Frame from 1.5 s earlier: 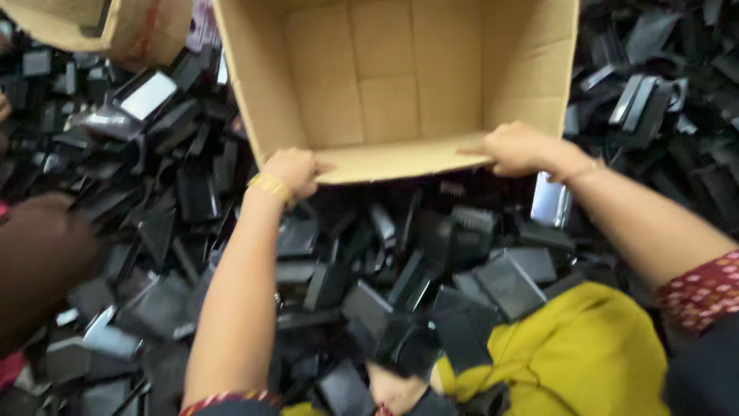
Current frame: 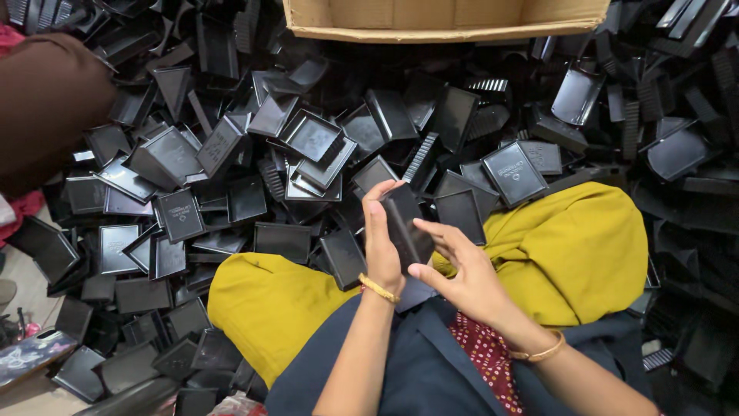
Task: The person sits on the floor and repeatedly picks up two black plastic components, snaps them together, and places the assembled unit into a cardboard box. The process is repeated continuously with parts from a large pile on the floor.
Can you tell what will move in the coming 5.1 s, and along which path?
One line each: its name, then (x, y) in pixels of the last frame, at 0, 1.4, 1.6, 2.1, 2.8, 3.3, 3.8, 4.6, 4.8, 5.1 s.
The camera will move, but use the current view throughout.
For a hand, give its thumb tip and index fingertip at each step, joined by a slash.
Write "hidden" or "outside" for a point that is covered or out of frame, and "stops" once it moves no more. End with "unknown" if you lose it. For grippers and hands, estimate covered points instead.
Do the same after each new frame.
black plastic case: (406, 225) outside stops
black plastic case half: hidden (376, 233) (387, 228) (391, 253) hidden hidden hidden hidden hidden hidden
black ribbed plastic case half: hidden (438, 189) (402, 212) (395, 241) (383, 105) (373, 4) stops
black plastic case half: hidden hidden hidden hidden hidden (402, 235) (406, 232) (393, 240) (382, 178) (416, 117)
left hand: (369, 203)/(394, 188) (338, 213)/(356, 193) (363, 204)/(380, 189) (345, 209)/(359, 225) (399, 228)/(378, 209) (361, 210)/(368, 196) (368, 212)/(386, 193) (348, 211)/(367, 223) (344, 186)/(353, 193) (341, 169)/(336, 156)
right hand: (415, 272)/(417, 224) (437, 214)/(457, 203) (412, 244)/(422, 223) (404, 269)/(409, 247) (398, 230)/(399, 181) (410, 230)/(417, 193) (415, 250)/(421, 204) (406, 268)/(413, 248) (411, 179)/(419, 167) (423, 185)/(415, 162)

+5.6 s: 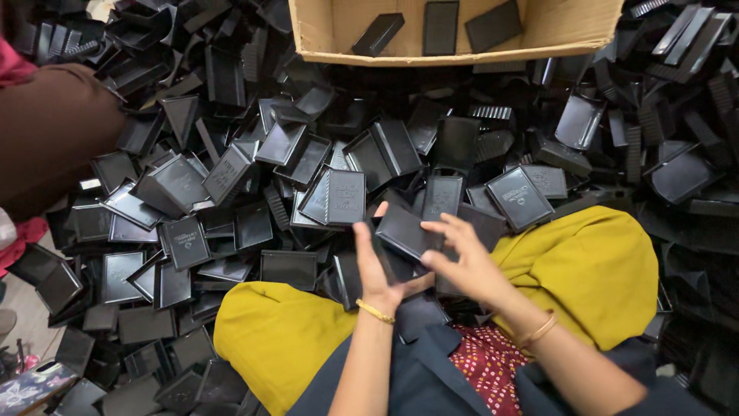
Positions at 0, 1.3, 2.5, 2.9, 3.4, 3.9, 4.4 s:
black plastic case half: (408, 235) (510, 24) (510, 24) (510, 24) hidden hidden hidden
black ribbed plastic case: hidden hidden (398, 234) (382, 238) (477, 15) stops
black plastic case half: hidden hidden hidden hidden (378, 187) (363, 232) (403, 233)
black ribbed plastic case half: hidden hidden hidden hidden hidden (445, 152) (424, 224)
left hand: (358, 224)/(385, 204) (373, 191)/(345, 163) (364, 198)/(391, 195) (335, 211)/(359, 221) (375, 189)/(366, 184) (326, 216)/(354, 196) (378, 206)/(401, 194)
right hand: (429, 261)/(432, 219) (438, 110)/(441, 99) (416, 261)/(408, 226) (408, 256)/(419, 241) (394, 154)/(407, 139) (447, 159)/(458, 138) (416, 233)/(437, 199)

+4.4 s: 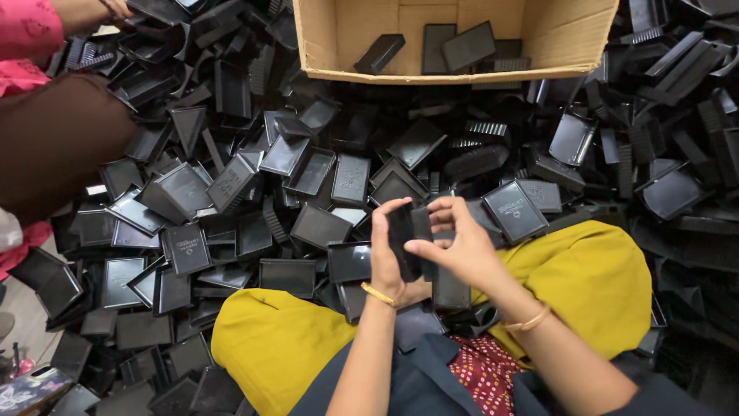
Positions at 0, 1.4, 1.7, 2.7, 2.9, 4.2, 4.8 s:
black plastic case half: (402, 243) (463, 34) hidden hidden hidden hidden hidden
black plastic case half: (320, 226) (324, 225) (345, 226) (401, 238) (401, 244) hidden hidden
black plastic case half: hidden hidden hidden hidden hidden (354, 242) (397, 251)
black ribbed plastic case half: hidden hidden hidden hidden hidden (451, 267) (429, 251)
left hand: (377, 216)/(401, 205) (313, 220)/(297, 213) (329, 229)/(317, 216) (370, 212)/(389, 195) (372, 217)/(394, 204) (311, 233)/(337, 212) (368, 225)/(396, 216)
right hand: (415, 243)/(435, 210) (452, 129)/(448, 115) (388, 201)/(382, 174) (406, 259)/(409, 218) (411, 257)/(403, 228) (407, 262)/(414, 237) (424, 269)/(434, 226)

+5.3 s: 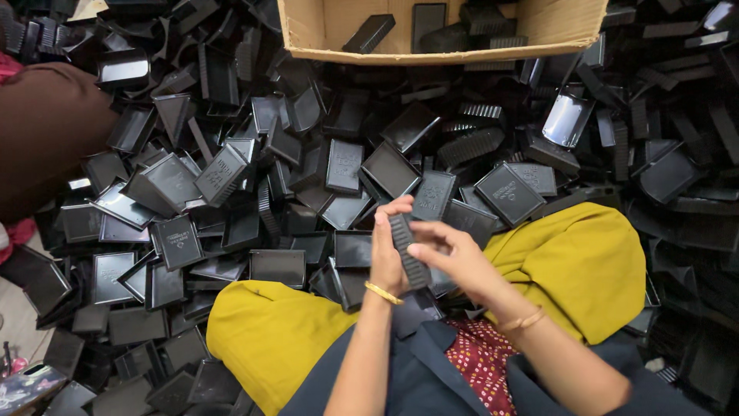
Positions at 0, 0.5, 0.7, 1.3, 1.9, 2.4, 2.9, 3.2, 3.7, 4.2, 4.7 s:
black plastic case half: (406, 248) (390, 195) (465, 0) hidden hidden hidden hidden hidden hidden hidden hidden
black ribbed plastic case: hidden hidden hidden (402, 224) (394, 242) hidden hidden hidden hidden hidden hidden
black plastic case half: hidden hidden hidden hidden hidden hidden (327, 244) (357, 239) (332, 246) (375, 247) (387, 237)
left hand: (379, 213)/(406, 212) (350, 205)/(360, 204) (384, 214)/(377, 195) (362, 203)/(381, 186) (347, 207)/(371, 220) (383, 248)/(384, 238) (323, 239)/(315, 214) (347, 236)/(333, 210) (291, 227)/(315, 212) (333, 219)/(362, 211) (348, 215)/(375, 203)
right hand: (414, 252)/(410, 231) (421, 202)/(428, 185) (471, 158)/(474, 127) (421, 248)/(426, 207) (409, 267)/(408, 242) (417, 124)/(414, 107) (399, 232)/(405, 221) (412, 222)/(417, 211) (398, 266)/(404, 235) (413, 252)/(415, 220) (402, 258)/(400, 231)

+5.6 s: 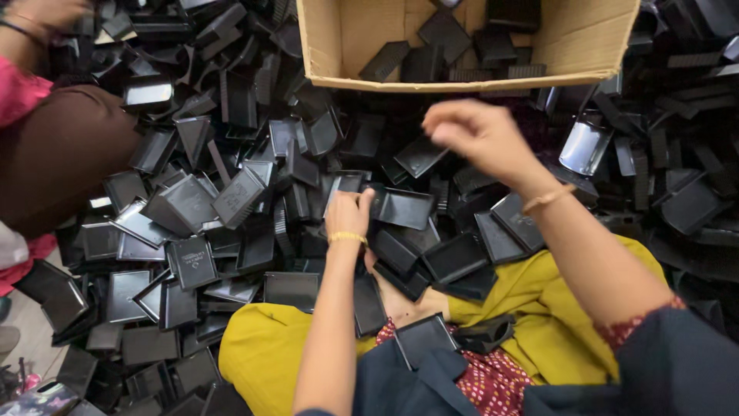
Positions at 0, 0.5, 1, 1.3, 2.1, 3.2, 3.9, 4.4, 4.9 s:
black plastic case half: (346, 187) (351, 255) (407, 259) (409, 258) (406, 155) hidden hidden hidden hidden
black ribbed plastic case half: hidden (407, 189) (423, 244) (426, 250) hidden hidden hidden hidden hidden
black ribbed plastic case: hidden hidden hidden hidden hidden (415, 248) (404, 272) hidden hidden
black plastic case: hidden hidden hidden hidden hidden hidden hidden (374, 203) (403, 251)
left hand: (369, 191)/(359, 199) (318, 239)/(336, 210) (382, 229)/(399, 209) (381, 225)/(401, 206) (387, 226)/(387, 226) (379, 222)/(397, 206) (366, 238)/(372, 245) (379, 209)/(366, 200) (370, 217)/(379, 202)
right hand: (446, 138)/(437, 115) (447, 212)/(416, 181) (410, 259)/(428, 233) (414, 259)/(430, 231) (441, 184)/(434, 171) (414, 271)/(419, 226) (418, 265)/(428, 257) (428, 216)/(428, 201) (407, 261)/(413, 241)

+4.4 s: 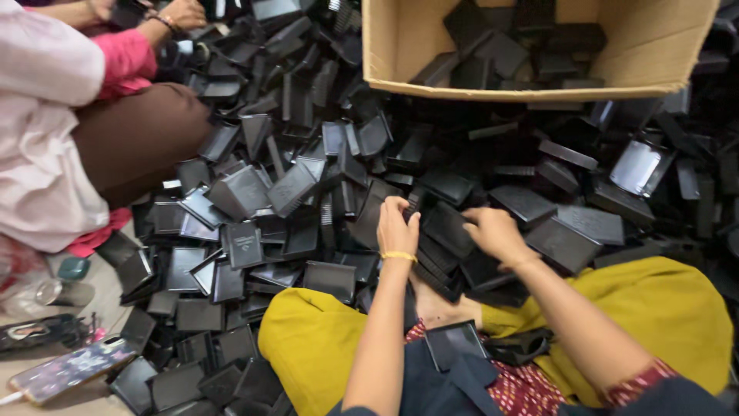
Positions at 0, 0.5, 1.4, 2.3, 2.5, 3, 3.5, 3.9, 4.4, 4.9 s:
black plastic case: (411, 208) (437, 257) (441, 262) hidden hidden hidden hidden hidden hidden hidden
black plastic case half: hidden hidden hidden (416, 231) (393, 257) (438, 264) (441, 276) (430, 205) hidden hidden
black ribbed plastic case half: hidden hidden hidden (445, 193) (455, 195) (462, 255) (443, 267) hidden hidden hidden
black ribbed plastic case half: hidden hidden hidden hidden hidden hidden hidden hidden (440, 215) (438, 255)
left hand: (416, 215)/(404, 204) (406, 221)/(416, 208) (408, 216)/(417, 230) (408, 240)/(399, 237) (385, 249)/(382, 227) (418, 233)/(433, 229) (407, 229)/(425, 239) (393, 232)/(400, 239) (387, 246)/(385, 243) (395, 232)/(410, 222)
right hand: (465, 227)/(466, 211) (441, 268)/(448, 249) (457, 266)/(445, 253) (458, 212)/(445, 198) (472, 224)/(471, 202) (457, 274)/(468, 240) (456, 281)/(448, 271) (464, 214)/(468, 206) (452, 214)/(454, 215) (437, 285)/(449, 246)

